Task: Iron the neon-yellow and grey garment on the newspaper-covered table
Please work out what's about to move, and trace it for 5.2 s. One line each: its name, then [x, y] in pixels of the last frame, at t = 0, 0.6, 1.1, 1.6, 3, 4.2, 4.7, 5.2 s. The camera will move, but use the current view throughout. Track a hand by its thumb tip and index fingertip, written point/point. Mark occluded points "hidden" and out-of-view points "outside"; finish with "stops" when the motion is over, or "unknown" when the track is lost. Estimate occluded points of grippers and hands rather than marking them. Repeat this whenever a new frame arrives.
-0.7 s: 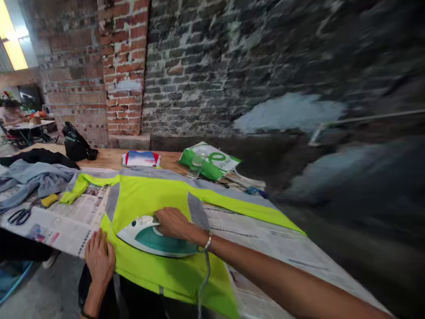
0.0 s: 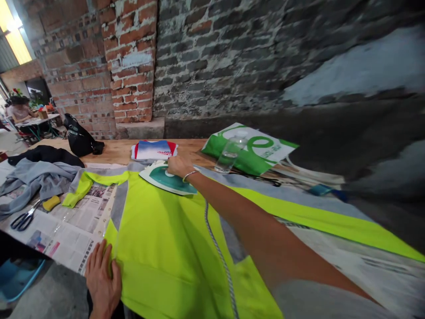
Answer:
white and teal steam iron: [167, 179] [178, 254] [185, 201] [181, 187] [173, 176] hidden [180, 207] [168, 231]
left hand: [111, 260]/[110, 246] [109, 258]/[109, 245] [118, 262]/[116, 248] [121, 264]/[118, 247] [125, 257]/[118, 237] [136, 273]/[120, 243] [133, 268]/[117, 241] [127, 260]/[115, 237]
right hand: [169, 170]/[171, 165] [178, 237]/[177, 233] [185, 189]/[183, 187] [182, 174]/[182, 174] [177, 168]/[178, 164] unknown

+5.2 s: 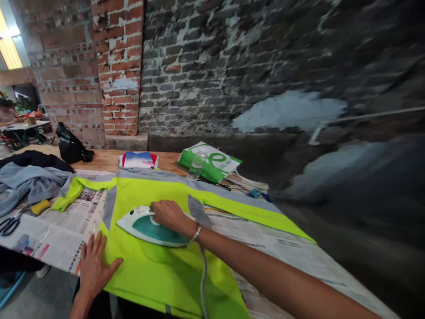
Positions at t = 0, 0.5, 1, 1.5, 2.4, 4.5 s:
white and teal steam iron: [152, 228] [155, 186] [167, 252] [163, 203] [163, 245] hidden
left hand: [116, 257]/[105, 237] [118, 262]/[107, 239] [118, 261]/[106, 238] [117, 267]/[104, 240] [119, 265]/[105, 240] [140, 281]/[113, 251]
right hand: [156, 212]/[155, 210] [158, 176]/[159, 173] [168, 234]/[167, 232] [165, 191]/[164, 190] [164, 229]/[163, 228] unknown

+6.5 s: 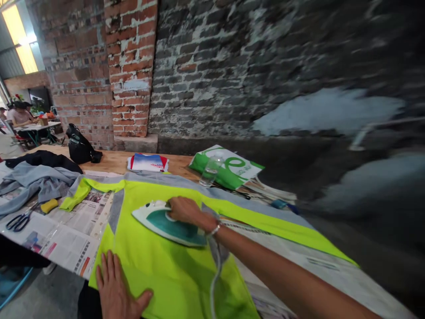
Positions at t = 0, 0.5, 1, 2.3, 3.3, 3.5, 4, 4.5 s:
white and teal steam iron: [169, 225] [173, 231] [172, 191] [164, 188] [172, 199] [173, 187] [173, 232] [165, 232]
right hand: [172, 213]/[171, 211] [176, 217]/[174, 215] [176, 182]/[176, 180] [166, 179]/[166, 174] [176, 188]/[175, 186] [178, 179]/[177, 177] [177, 221]/[175, 220] [169, 216]/[167, 214]

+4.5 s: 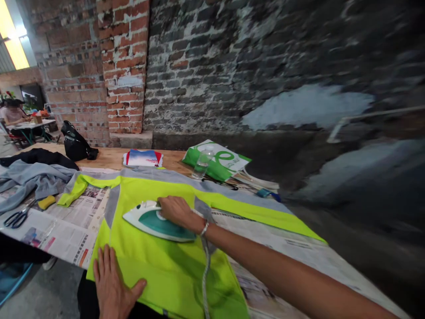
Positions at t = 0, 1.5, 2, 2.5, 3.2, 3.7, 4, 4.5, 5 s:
white and teal steam iron: [159, 222] [156, 203] [171, 196] [168, 250] [165, 182] [163, 239] [160, 245] [152, 186] [162, 202]
right hand: [163, 208]/[162, 206] [158, 188]/[158, 188] [173, 189]/[174, 186] [169, 234]/[168, 229] [168, 174]/[169, 172] [165, 225]/[164, 223] [161, 228]/[160, 225] [156, 176]/[155, 175] [165, 195]/[164, 192]

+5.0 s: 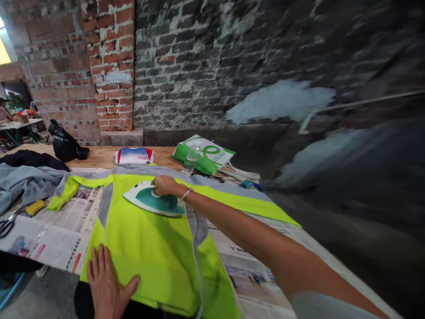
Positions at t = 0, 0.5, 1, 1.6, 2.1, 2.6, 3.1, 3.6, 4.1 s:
white and teal steam iron: [154, 200] [161, 243] [159, 182] [158, 237] [146, 209] [155, 186] [160, 247] [159, 198] [156, 186]
right hand: [157, 193]/[155, 189] [163, 227]/[161, 222] [162, 174]/[161, 172] [158, 225]/[158, 221] [148, 195]/[147, 195] [157, 178]/[159, 174] [162, 233]/[161, 229] [160, 188]/[160, 186] [158, 177]/[159, 174]

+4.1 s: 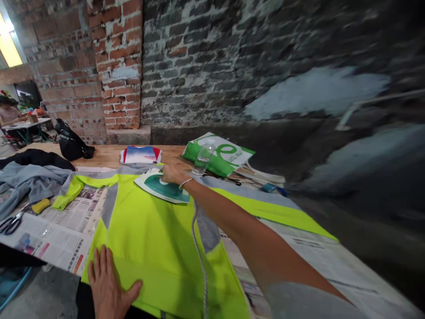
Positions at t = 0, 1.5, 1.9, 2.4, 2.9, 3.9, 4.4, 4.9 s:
white and teal steam iron: [162, 187] [160, 190] [166, 248] [163, 204] [161, 184] [153, 217] [159, 196] [153, 214]
right hand: [164, 178]/[165, 175] [162, 182]/[160, 178] [169, 236]/[167, 232] [167, 191]/[165, 190] [163, 174]/[165, 171] [154, 201]/[153, 202] [152, 187]/[154, 189] [174, 193]/[170, 190]

